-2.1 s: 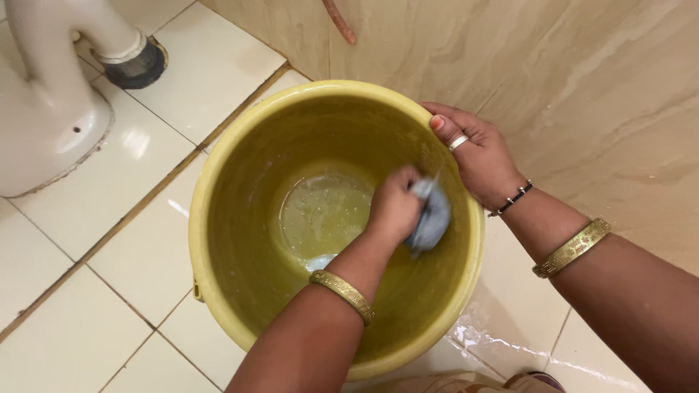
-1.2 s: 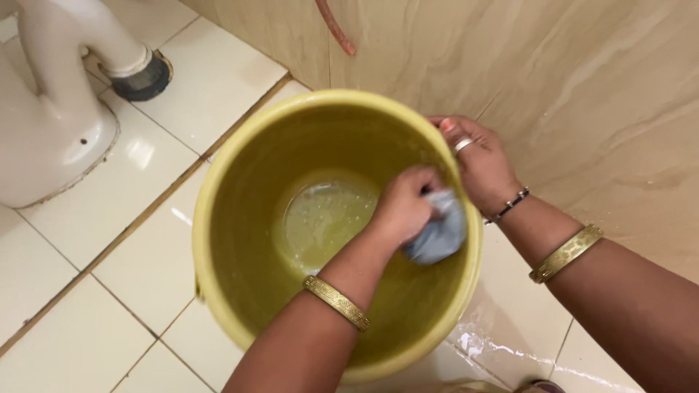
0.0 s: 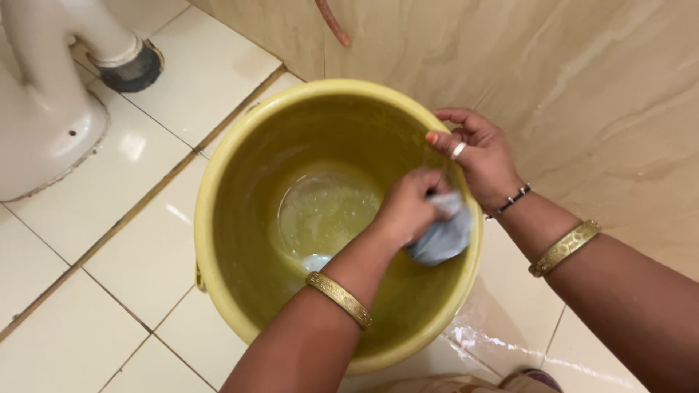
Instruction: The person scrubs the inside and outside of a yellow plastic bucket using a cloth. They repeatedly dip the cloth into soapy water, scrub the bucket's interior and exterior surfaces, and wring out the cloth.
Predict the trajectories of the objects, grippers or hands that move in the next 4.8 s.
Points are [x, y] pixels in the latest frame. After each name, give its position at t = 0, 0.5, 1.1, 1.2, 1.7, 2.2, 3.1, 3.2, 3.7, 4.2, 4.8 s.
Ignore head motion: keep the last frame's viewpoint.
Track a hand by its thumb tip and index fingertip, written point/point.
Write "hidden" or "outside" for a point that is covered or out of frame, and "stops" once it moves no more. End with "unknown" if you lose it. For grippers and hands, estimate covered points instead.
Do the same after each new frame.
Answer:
yellow plastic bucket: [339, 225] [357, 223] [351, 198] [350, 206] [366, 230] [354, 246] [357, 202] [355, 206] [358, 202] [348, 176] [376, 276]
blue-grey cloth: [443, 231] [368, 306] [342, 279] [374, 293] [303, 273] [358, 305] [393, 279] [448, 239] [269, 179] [411, 268] [377, 200]
left hand: [448, 213]/[444, 202] [410, 270]/[406, 263] [344, 273]/[340, 250] [396, 262]/[362, 231] [349, 312]/[337, 284] [353, 342]/[349, 294] [406, 254]/[390, 241] [442, 212]/[443, 209] [291, 229]/[291, 209] [397, 322]/[415, 279] [386, 227]/[372, 184]
right hand: [436, 137]/[435, 116] [446, 153]/[442, 120] [426, 135]/[423, 94] [418, 133]/[417, 96] [448, 157]/[435, 113] [430, 172]/[411, 129] [435, 152]/[428, 96] [434, 155]/[425, 96] [439, 148]/[414, 89] [417, 119]/[420, 74] [428, 183]/[411, 160]

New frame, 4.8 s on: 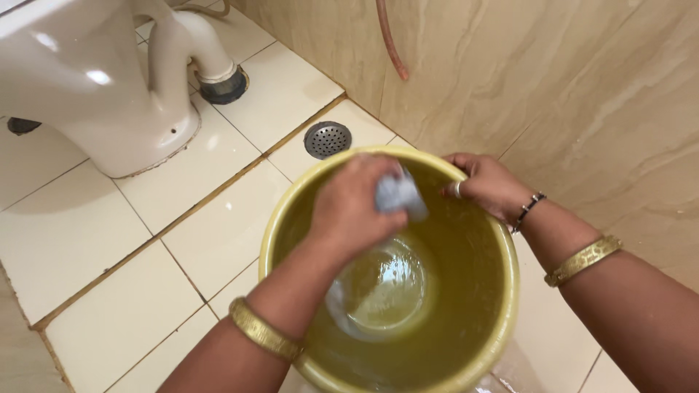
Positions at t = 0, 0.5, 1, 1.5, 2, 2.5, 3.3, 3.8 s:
yellow plastic bucket: [389, 273] [368, 270] [365, 274] [367, 268] [364, 269] [361, 269] [373, 271] [366, 269]
blue-grey cloth: [398, 193] [278, 167] [299, 173] [384, 155] [361, 161] [310, 169] [381, 164] [327, 173]
left hand: [403, 218]/[394, 179] [335, 165]/[329, 161] [353, 166]/[349, 154] [424, 175]/[429, 157] [411, 165]/[410, 155] [364, 162]/[358, 148] [434, 179]/[441, 163] [380, 159]/[375, 144]
right hand: [446, 192]/[433, 170] [439, 203]/[424, 177] [438, 208]/[428, 177] [441, 201]/[429, 172] [443, 213]/[431, 182] [444, 215]/[430, 185] [445, 210]/[438, 180] [441, 212]/[434, 175]

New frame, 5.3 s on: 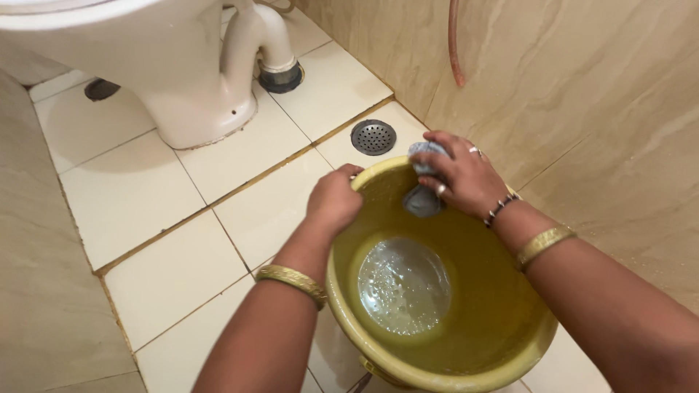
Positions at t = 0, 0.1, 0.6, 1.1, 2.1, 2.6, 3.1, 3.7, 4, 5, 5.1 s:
yellow plastic bucket: [439, 275] [441, 273] [444, 264] [449, 274] [452, 288] stops
blue-grey cloth: [426, 180] [429, 184] [393, 202] [388, 206] [395, 229] [395, 230] [401, 247] [403, 234] [438, 235] [448, 241] [456, 243]
left hand: [352, 198]/[362, 170] [350, 202]/[361, 173] [351, 195]/[358, 178] [356, 198]/[363, 173] [362, 202]/[372, 177] [364, 202]/[376, 175] [367, 202]/[376, 175] [368, 203]/[379, 176] [367, 200]/[380, 178] [360, 222]/[366, 198] [357, 222]/[364, 193]
right hand: [426, 180]/[419, 159] [436, 177]/[425, 146] [433, 151]/[415, 152] [415, 181]/[393, 154] [393, 183]/[389, 160] [388, 194]/[382, 161] [386, 198]/[383, 165] [395, 198]/[392, 167] [445, 179]/[443, 160] [482, 191]/[478, 172] [482, 188]/[480, 168]

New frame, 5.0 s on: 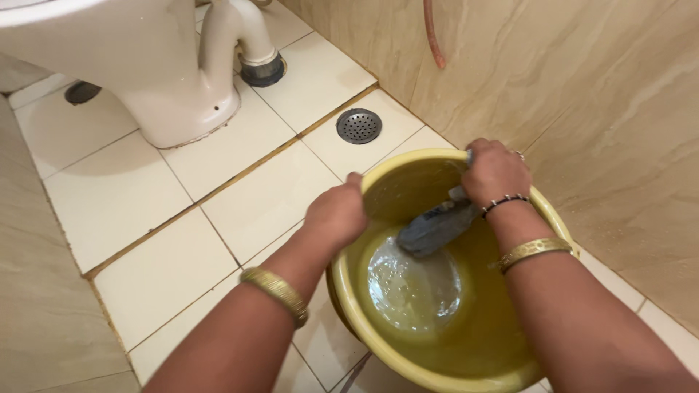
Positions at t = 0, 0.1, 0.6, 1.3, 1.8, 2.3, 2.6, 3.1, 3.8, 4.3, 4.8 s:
blue-grey cloth: [440, 223] [447, 224] [428, 221] [437, 236] [439, 236] [438, 223] [368, 222] [412, 254] [425, 247] [400, 208] [395, 207]
left hand: [351, 207]/[356, 183] [347, 208]/[353, 178] [361, 193]/[366, 169] [360, 199]/[370, 171] [363, 198]/[372, 173] [347, 209]/[346, 174] [343, 203]/[351, 172] [354, 201]/[362, 174] [334, 199]/[342, 171] [337, 195]/[344, 166] [345, 190]/[356, 167]
right hand: [471, 171]/[466, 152] [471, 167]/[468, 148] [462, 176]/[464, 153] [436, 167]/[430, 146] [431, 182]/[436, 155] [474, 178]/[476, 134] [359, 181]/[348, 168] [384, 170]/[376, 162] [422, 152]/[412, 140] [419, 149]/[409, 139] [408, 148]/[406, 143]

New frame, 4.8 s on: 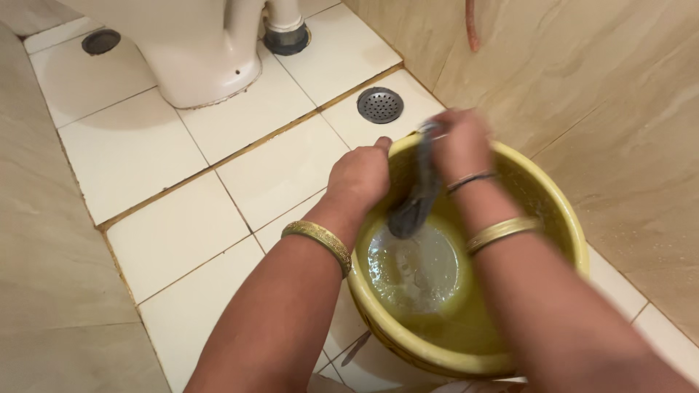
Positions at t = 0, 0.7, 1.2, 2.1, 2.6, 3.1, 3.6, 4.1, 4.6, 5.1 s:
yellow plastic bucket: [466, 255] [465, 253] [463, 258] [459, 255] [449, 253] [443, 253] [442, 256] [438, 247] [397, 231] [395, 230]
blue-grey cloth: [417, 188] [435, 181] [404, 189] [385, 197] [379, 197] [399, 186] [382, 192] [365, 197] [433, 148] [397, 113]
left hand: [372, 164]/[385, 142] [373, 163]/[384, 147] [421, 154]/[411, 101] [386, 169]/[376, 159] [358, 190]/[351, 177] [388, 149]/[390, 150] [421, 150]/[420, 142] [336, 187]/[333, 173] [454, 159]/[472, 124] [402, 145]/[407, 107]
right hand: [438, 128]/[436, 123] [480, 128]/[480, 123] [415, 123]/[410, 124] [427, 163]/[453, 142] [430, 164]/[455, 145] [437, 164]/[455, 141] [442, 163]/[456, 138] [445, 161]/[464, 137] [463, 173]/[467, 155] [459, 180]/[470, 154]

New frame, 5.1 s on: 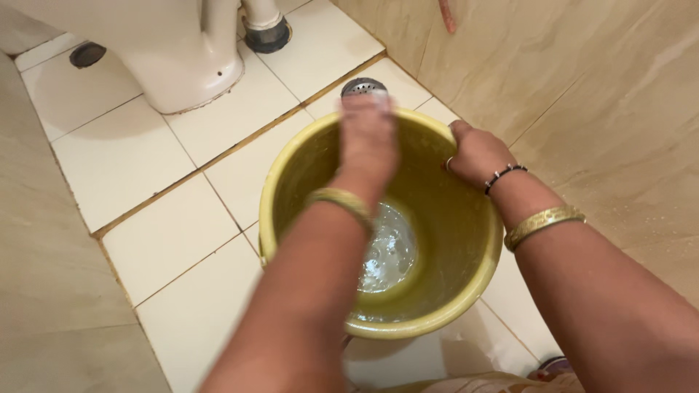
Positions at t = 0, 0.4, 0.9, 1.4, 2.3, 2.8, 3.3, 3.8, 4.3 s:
yellow plastic bucket: [380, 223] [382, 217] [372, 220] [376, 223] [376, 219] [397, 237] [404, 178] [417, 197] [441, 180]
blue-grey cloth: [377, 100] [355, 165] [402, 171] [424, 114] [384, 165] [310, 212] [507, 192] [513, 100] [399, 37]
left hand: [385, 133]/[387, 93] [327, 156]/[315, 107] [394, 155]/[408, 103] [419, 138]/[432, 104] [367, 127]/[370, 99] [302, 217]/[301, 205] [511, 203]/[488, 191] [488, 26]/[493, 28] outside
right hand: [447, 165]/[457, 137] [441, 164]/[453, 140] [441, 161]/[450, 134] [438, 160]/[447, 134] [436, 158]/[448, 135] [439, 154]/[443, 128] [512, 93]/[494, 92] [508, 129]/[504, 112] [527, 114]/[512, 99]

